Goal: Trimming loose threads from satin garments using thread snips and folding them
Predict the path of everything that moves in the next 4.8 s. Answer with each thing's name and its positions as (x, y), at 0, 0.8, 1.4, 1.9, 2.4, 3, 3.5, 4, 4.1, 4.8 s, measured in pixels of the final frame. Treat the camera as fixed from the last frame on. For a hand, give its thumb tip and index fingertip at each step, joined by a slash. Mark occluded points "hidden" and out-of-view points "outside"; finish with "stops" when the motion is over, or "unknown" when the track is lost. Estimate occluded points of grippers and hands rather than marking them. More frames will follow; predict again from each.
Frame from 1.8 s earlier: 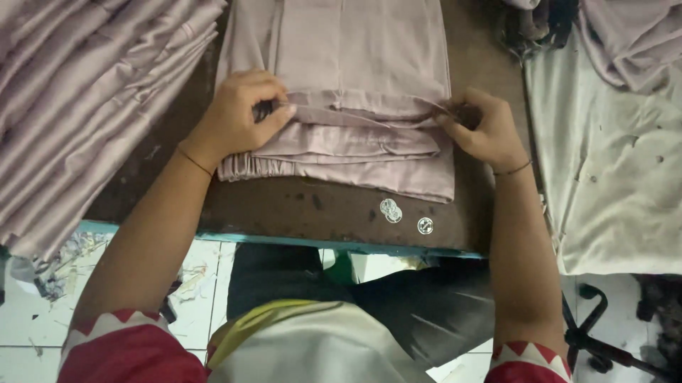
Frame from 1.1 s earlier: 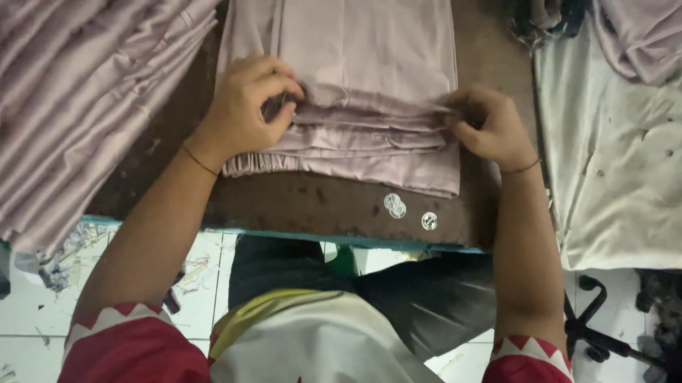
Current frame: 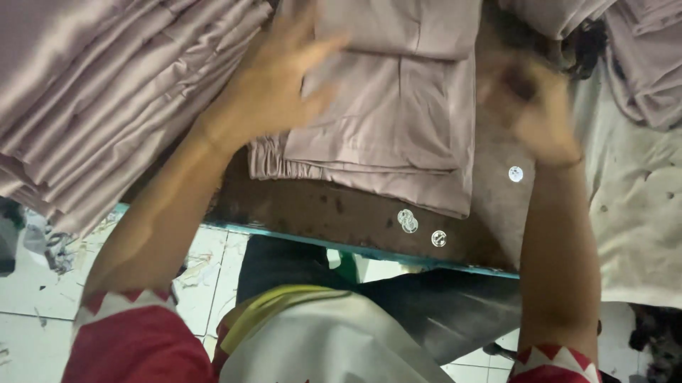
pink satin trousers with elastic waistband: (373, 90) (381, 79) (366, 104) (366, 104) (366, 104) (364, 105) (367, 104) (366, 110) (366, 110) (376, 108)
dark thread snips: (517, 83) (570, 12) (432, 191) (404, 158) (367, 137) (351, 157) (352, 155) (406, 137) (429, 152) (466, 175)
left hand: (342, 94)/(348, 48) (317, 36)/outside (282, 182)/(283, 145) (321, 153)/(323, 135) (317, 143)/(313, 139) (319, 134)/(317, 138) (320, 132)/(319, 139) (234, 145)/(235, 146) (178, 167)/(173, 185) (324, 147)/(320, 138)
right hand: (484, 92)/(480, 73) (525, 3)/(550, 4) (414, 208)/(426, 187) (388, 180)/(380, 131) (351, 143)/(344, 107) (337, 167)/(336, 144) (340, 164)/(337, 144) (388, 146)/(386, 120) (408, 178)/(410, 140) (442, 195)/(443, 186)

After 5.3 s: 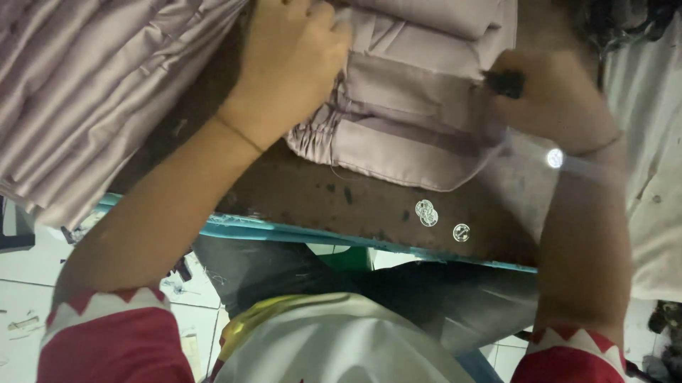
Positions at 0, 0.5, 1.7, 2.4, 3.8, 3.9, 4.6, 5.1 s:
pink satin trousers with elastic waistband: (400, 85) (388, 82) (378, 74) (376, 82) (386, 71) (385, 71) (375, 71) (383, 71)
dark thread snips: (501, 82) (502, 72) (369, 139) (411, 125) (360, 104) (358, 106) (387, 94) (373, 110)
left hand: (338, 27)/(338, 40) (324, 121)/(330, 119) (314, 103)/(313, 105) (309, 161)/(286, 168) (323, 86)/(325, 93) (323, 84)/(325, 91) (319, 111)/(315, 103) (313, 95)/(315, 96)
right hand: (490, 100)/(490, 88) (473, 87)/(481, 50) (348, 147)/(348, 120) (390, 97)/(387, 82) (351, 111)/(356, 92) (348, 110)/(352, 91) (367, 100)/(376, 77) (355, 119)/(359, 93)

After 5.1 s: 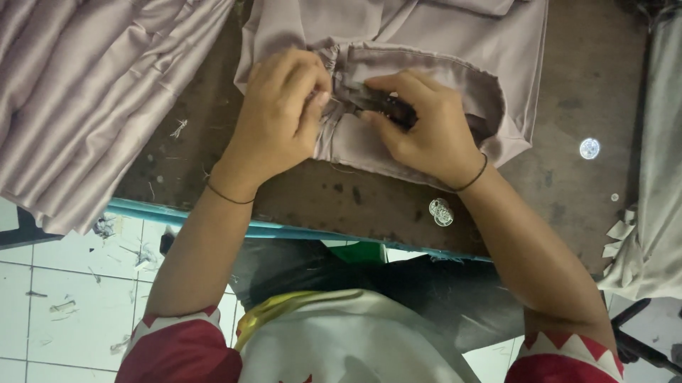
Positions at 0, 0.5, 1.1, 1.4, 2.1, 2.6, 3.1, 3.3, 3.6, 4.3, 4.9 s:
pink satin trousers with elastic waistband: (394, 62) (386, 63) (391, 72) (394, 58) (391, 59) (391, 63) (391, 61) (398, 66) (401, 71) (409, 74) (411, 74)
dark thread snips: (384, 104) (430, 95) (534, 118) (576, 103) (502, 104) (470, 106) (494, 97) (504, 87) (525, 94) (471, 102) (467, 104)
left hand: (318, 91)/(319, 93) (177, 126)/(179, 130) (400, 198)/(384, 194) (437, 132)/(434, 104) (434, 79)/(433, 82) (437, 77)/(437, 79) (434, 75)/(433, 79) (395, 40)/(392, 49) (403, 47)/(402, 55) (413, 62)/(412, 69) (420, 68)/(417, 76)
right hand: (364, 115)/(368, 86) (402, 94)/(404, 71) (477, 127)/(526, 105) (555, 98)/(542, 79) (475, 104)/(472, 76) (446, 112)/(453, 90) (462, 99)/(467, 82) (480, 86)/(489, 68) (494, 90)/(504, 67) (442, 101)/(461, 80) (440, 99)/(455, 84)

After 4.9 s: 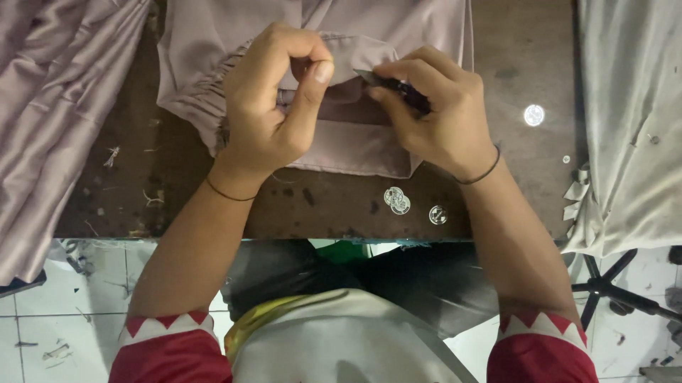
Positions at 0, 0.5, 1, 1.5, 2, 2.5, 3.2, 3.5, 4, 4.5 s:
pink satin trousers with elastic waistband: (336, 66) (321, 66) (318, 66) (315, 65) (317, 56) (329, 6) outside outside outside outside
dark thread snips: (396, 88) (423, 82) (456, 62) (457, 93) (411, 160) (526, 29) (506, 20) outside (355, 35) (358, 25)
left hand: (322, 61)/(324, 69) (286, 41)/(292, 53) (155, 215)/(151, 243) (181, 169)/(201, 155) (187, 149)/(206, 128) outside outside (289, 42)/(280, 28) (290, 61)/(280, 29) (283, 42)/(274, 38)
right hand: (370, 88)/(380, 71) (387, 85)/(402, 57) (426, 55)/(443, 37) (403, 101)/(424, 84) (419, 171)/(397, 148) (483, 41)/(500, 54) (473, 28)/(490, 20) outside (344, 14)/outside (349, 9)/outside

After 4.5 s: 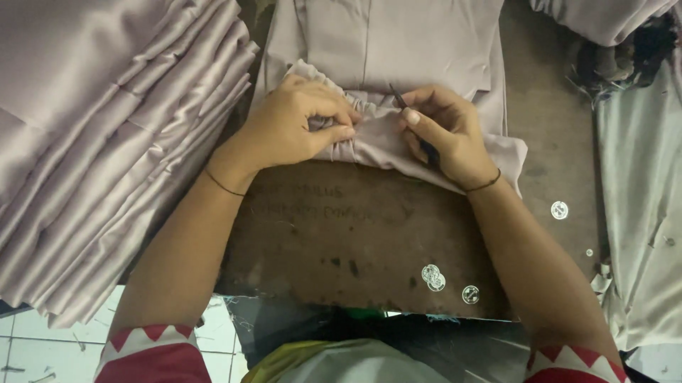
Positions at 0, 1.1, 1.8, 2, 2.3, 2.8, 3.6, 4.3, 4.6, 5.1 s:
pink satin trousers with elastic waistband: (384, 80) (388, 71) (386, 67) (390, 62) (393, 51) (389, 56) (388, 63) (399, 83) (399, 83) (392, 93)
dark thread snips: (416, 128) (414, 131) (417, 141) (422, 143) (419, 141) (425, 121) (415, 117) (544, 82) (541, 83) (546, 136)
left hand: (354, 139)/(348, 136) (351, 131)/(352, 133) (344, 157)/(319, 179) (330, 93)/(325, 92) (327, 90)/(332, 81) (365, 105)/(352, 90) (326, 66)/(324, 84) (314, 294)/(318, 240) (195, 319)/(184, 333) (274, 179)/(259, 136)
right hand: (410, 116)/(403, 101) (394, 130)/(396, 106) (400, 121)/(398, 102) (406, 117)/(402, 102) (405, 117)/(401, 102) (427, 103)/(415, 98) (404, 112)/(407, 104) (504, 67)/(514, 85) (512, 73)/(539, 98) (500, 142)/(517, 137)

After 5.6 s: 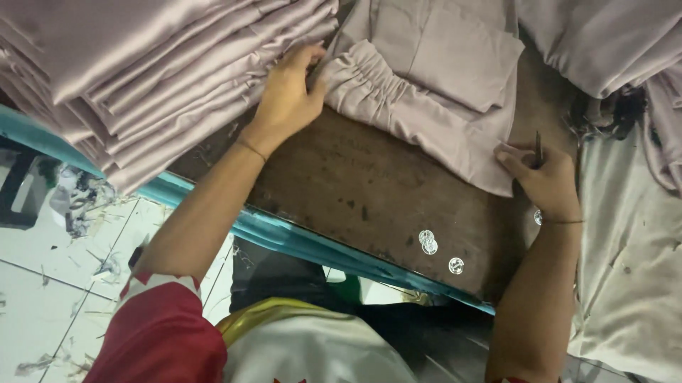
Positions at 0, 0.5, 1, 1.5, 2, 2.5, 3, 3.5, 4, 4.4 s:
pink satin trousers with elastic waistband: (426, 80) (424, 82) (427, 84) (418, 106) (410, 115) (417, 114) (419, 121) (421, 122) (415, 127) (421, 121)
dark thread snips: (538, 152) (542, 156) (537, 156) (535, 250) (465, 216) (518, 200) (533, 198) (550, 192) (547, 180) (553, 175)
left hand: (321, 77)/(325, 56) (274, 121)/(279, 119) (355, 79)/(345, 27) (243, 161)/(260, 174) (340, 176)/(348, 149) (364, 137)/(365, 125) (370, 127)/(378, 113) (377, 121)/(384, 107) (455, 217)/(454, 202) (482, 188)/(483, 195)
right hand: (500, 153)/(504, 148) (503, 154)/(508, 155) (503, 157)/(512, 158) (507, 259)/(491, 240) (442, 239)/(455, 207) (485, 194)/(490, 192) (495, 188)/(508, 187) (503, 174)/(518, 178) (500, 167)/(513, 176) (513, 164)/(526, 169)

